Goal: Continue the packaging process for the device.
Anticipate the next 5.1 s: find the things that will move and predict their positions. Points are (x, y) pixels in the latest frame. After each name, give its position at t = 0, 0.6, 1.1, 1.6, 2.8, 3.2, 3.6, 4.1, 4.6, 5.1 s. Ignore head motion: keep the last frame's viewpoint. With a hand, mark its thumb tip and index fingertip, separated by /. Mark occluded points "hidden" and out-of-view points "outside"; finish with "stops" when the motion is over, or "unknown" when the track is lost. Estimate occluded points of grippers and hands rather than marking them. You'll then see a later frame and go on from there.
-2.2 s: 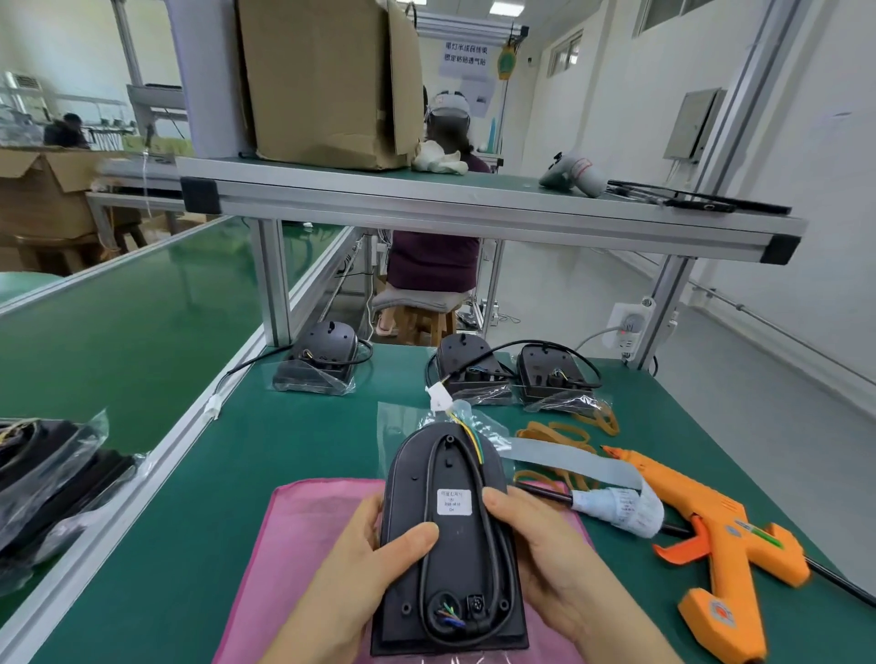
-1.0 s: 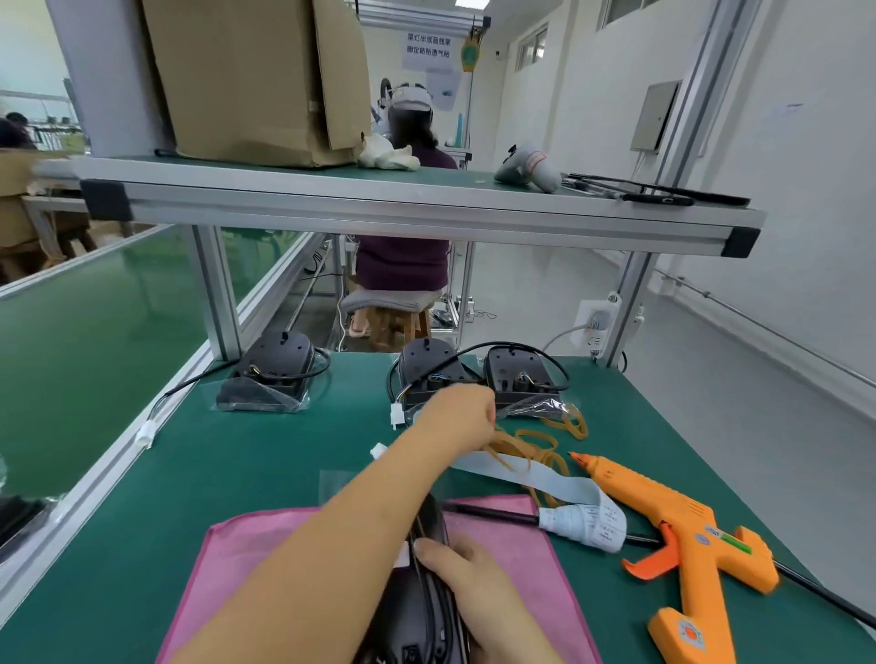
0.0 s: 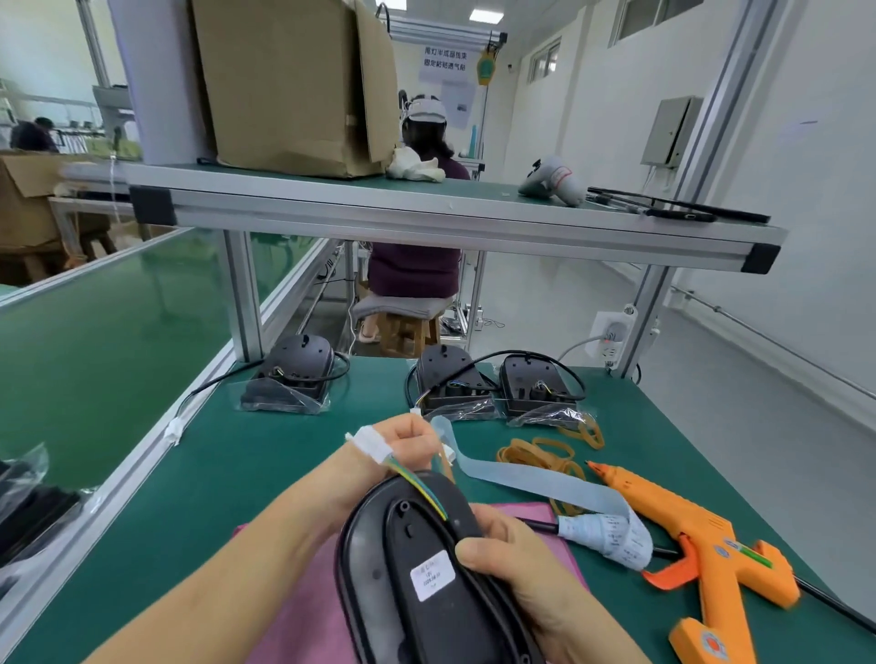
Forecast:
black device with cable: (427, 575) (442, 588) (447, 584) (455, 576) (448, 573) (443, 575) (432, 576) (430, 580) (428, 587) (423, 589)
tan rubber band: (446, 465) (440, 484) (433, 481) (434, 497) (431, 522) (431, 523) (425, 520) (428, 529) (425, 541) (424, 547)
left hand: (436, 455)/(432, 455) (413, 465)/(408, 466) (396, 478)/(402, 482) (392, 524)/(381, 525) (369, 562)/(365, 533) (352, 530)/(322, 496) (390, 559)/(402, 523) (397, 556)/(411, 536) (393, 563)/(400, 548) (390, 571)/(396, 542)
right hand: (447, 570)/(422, 534) (469, 587)/(447, 560) (469, 570)/(459, 543) (474, 558)/(463, 534) (462, 535)/(463, 508) (445, 533)/(461, 500) (457, 514)/(454, 508) (489, 505)/(477, 533) (490, 525)/(494, 551) (489, 534)/(491, 559)

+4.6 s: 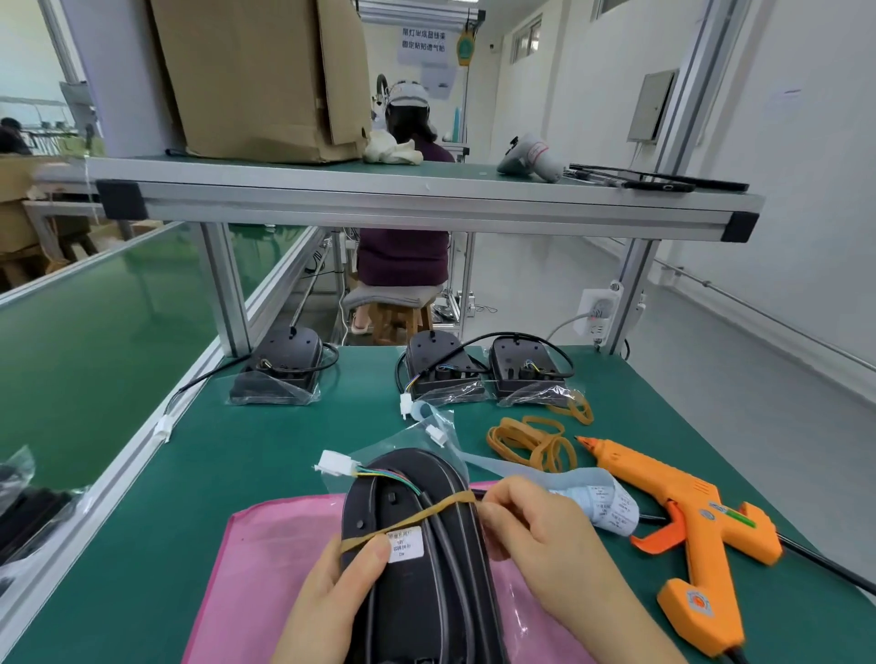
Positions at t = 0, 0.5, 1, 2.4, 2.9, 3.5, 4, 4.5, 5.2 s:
black device with cable: (419, 564) (415, 566) (412, 571) (405, 560) (410, 541) (428, 546) (476, 542) (477, 536) (451, 540)
tan rubber band: (413, 519) (413, 525) (410, 531) (405, 500) (433, 490) (440, 486) (461, 467) (469, 473) (447, 485)
left hand: (384, 543)/(390, 528) (381, 551)/(386, 522) (392, 565)/(391, 531) (411, 515)/(402, 473) (374, 579)/(372, 498) (382, 489)/(394, 472) (436, 503)/(427, 512) (422, 507)/(401, 533) (393, 445)/(410, 487)
right hand: (477, 500)/(481, 525) (478, 510)/(480, 533) (469, 530)/(465, 532) (434, 518)/(428, 511) (469, 524)/(439, 493) (482, 494)/(421, 495) (489, 469)/(436, 487) (500, 479)/(446, 490) (487, 484)/(438, 486)

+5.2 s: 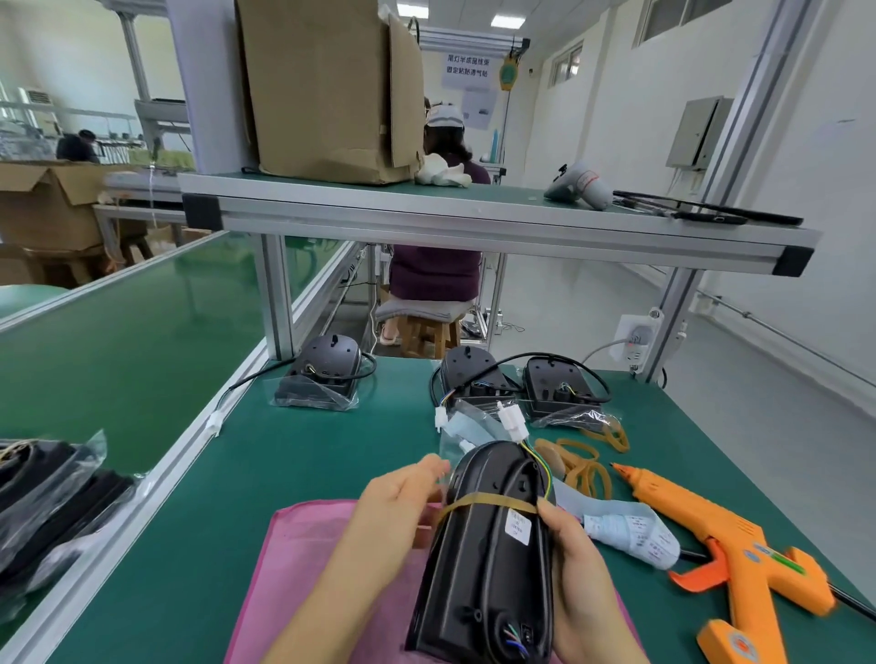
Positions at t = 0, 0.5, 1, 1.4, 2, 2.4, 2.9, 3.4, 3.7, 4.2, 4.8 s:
black device with cable: (490, 555) (451, 516) (408, 534) (457, 562) (496, 558) (465, 546) (429, 556) (440, 559) (442, 570) (483, 555) (479, 553)
tan rubber band: (487, 500) (485, 481) (439, 552) (468, 606) (499, 584) (502, 586) (491, 606) (508, 609) (514, 613) (502, 603) (487, 594)
tan rubber band: hidden hidden hidden hidden (561, 454) (565, 380) (475, 444) (491, 475) (472, 468) (490, 456) (463, 455)
left hand: (438, 456)/(454, 497) (430, 554)/(405, 504) (377, 499)/(397, 462) (444, 508)/(469, 480) (550, 444)/(547, 439) (546, 380)/(548, 381) (457, 447)/(454, 447) (453, 490)/(467, 493) (462, 453)/(455, 451) (462, 452)/(460, 453) (404, 462)/(396, 469)
right hand: (527, 502)/(478, 500) (501, 519)/(483, 506) (611, 490)/(564, 495) (475, 523)/(451, 511) (482, 507)/(466, 499) (479, 527)/(465, 509) (460, 532)/(463, 479) (465, 527)/(453, 490) (460, 536)/(444, 510) (499, 500)/(484, 501) (502, 492)/(492, 486)

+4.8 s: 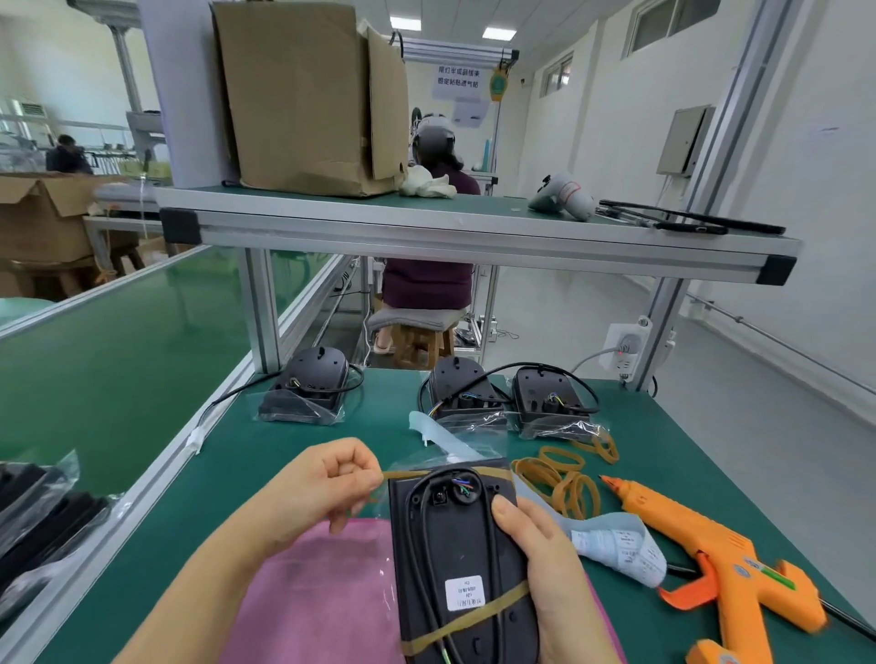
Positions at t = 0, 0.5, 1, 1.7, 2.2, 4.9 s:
black device with cable: (461, 575) (467, 576) (491, 565) (473, 563) (467, 565) (438, 564)
tan rubber band: (468, 619) (469, 624) (494, 607) (474, 594) (466, 590) (439, 582)
tan rubber band: (445, 472) (469, 471) (482, 498) (475, 481) (494, 493) (435, 502)
orange hot glue gun: (727, 561) (727, 561) (727, 561) (727, 561) (727, 561) (688, 465)
left hand: (384, 482)/(375, 488) (408, 472)/(405, 483) (427, 542)/(421, 563) (464, 515)/(445, 499) (445, 498)/(446, 510) (425, 552)/(432, 518)
right hand: (484, 511)/(475, 504) (480, 504)/(469, 505) (515, 506)/(499, 505) (479, 498)/(494, 494) (472, 516)/(481, 506) (592, 453)/(582, 429)

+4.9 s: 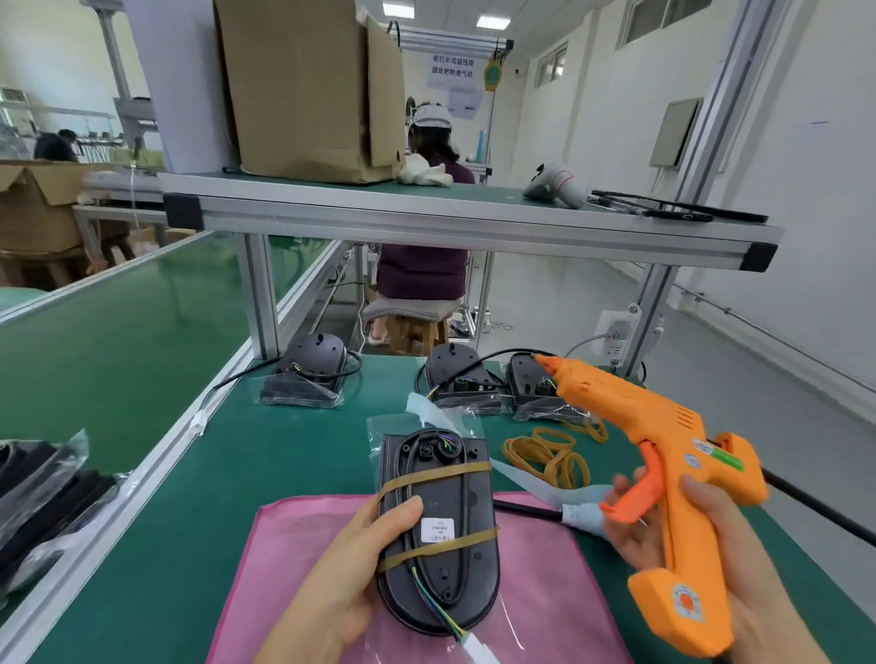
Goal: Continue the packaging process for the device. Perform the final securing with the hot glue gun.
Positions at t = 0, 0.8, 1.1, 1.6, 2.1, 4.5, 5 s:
black device with cable: (437, 530) (422, 513) (420, 513) (421, 514) (420, 514) (408, 522) hidden
tan rubber band: (438, 546) (425, 531) (423, 531) (424, 533) (423, 531) (410, 540) hidden
tan rubber band: (434, 474) (421, 466) (419, 466) (417, 467) (419, 466) (406, 471) hidden
orange hot glue gun: (671, 438) (583, 461) (588, 469) (575, 467) (588, 467) hidden hidden
left hand: (425, 518)/(431, 490) (419, 495)/(410, 479) (417, 495)/(409, 478) (418, 498)/(409, 479) (417, 499)/(410, 481) (399, 510)/(401, 490) unknown
right hand: (581, 425)/(572, 402) (569, 538)/(548, 513) (565, 552)/(549, 528) (545, 550)/(538, 531) (567, 547)/(549, 527) unknown

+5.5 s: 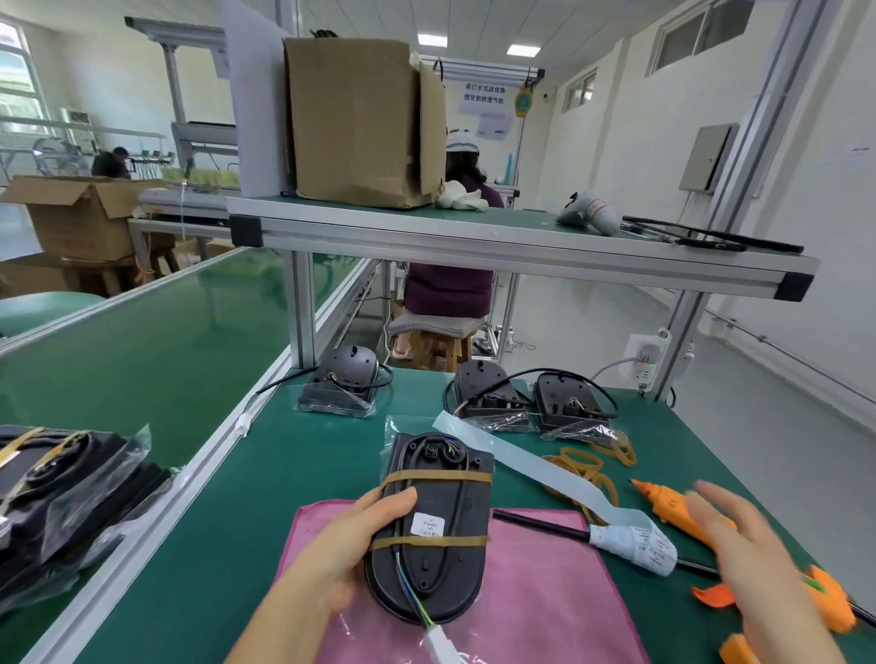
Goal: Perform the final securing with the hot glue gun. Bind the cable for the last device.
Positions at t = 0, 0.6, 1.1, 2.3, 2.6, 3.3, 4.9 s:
black device with cable: hidden (371, 567) (271, 435) outside outside outside hidden
tan rubber band: hidden (336, 586) (233, 416) outside outside outside hidden
tan rubber band: hidden (410, 546) (293, 443) outside outside outside hidden
black device with cable: (344, 379) (344, 379) (344, 379) (344, 379) (344, 379) (344, 379) (373, 384)

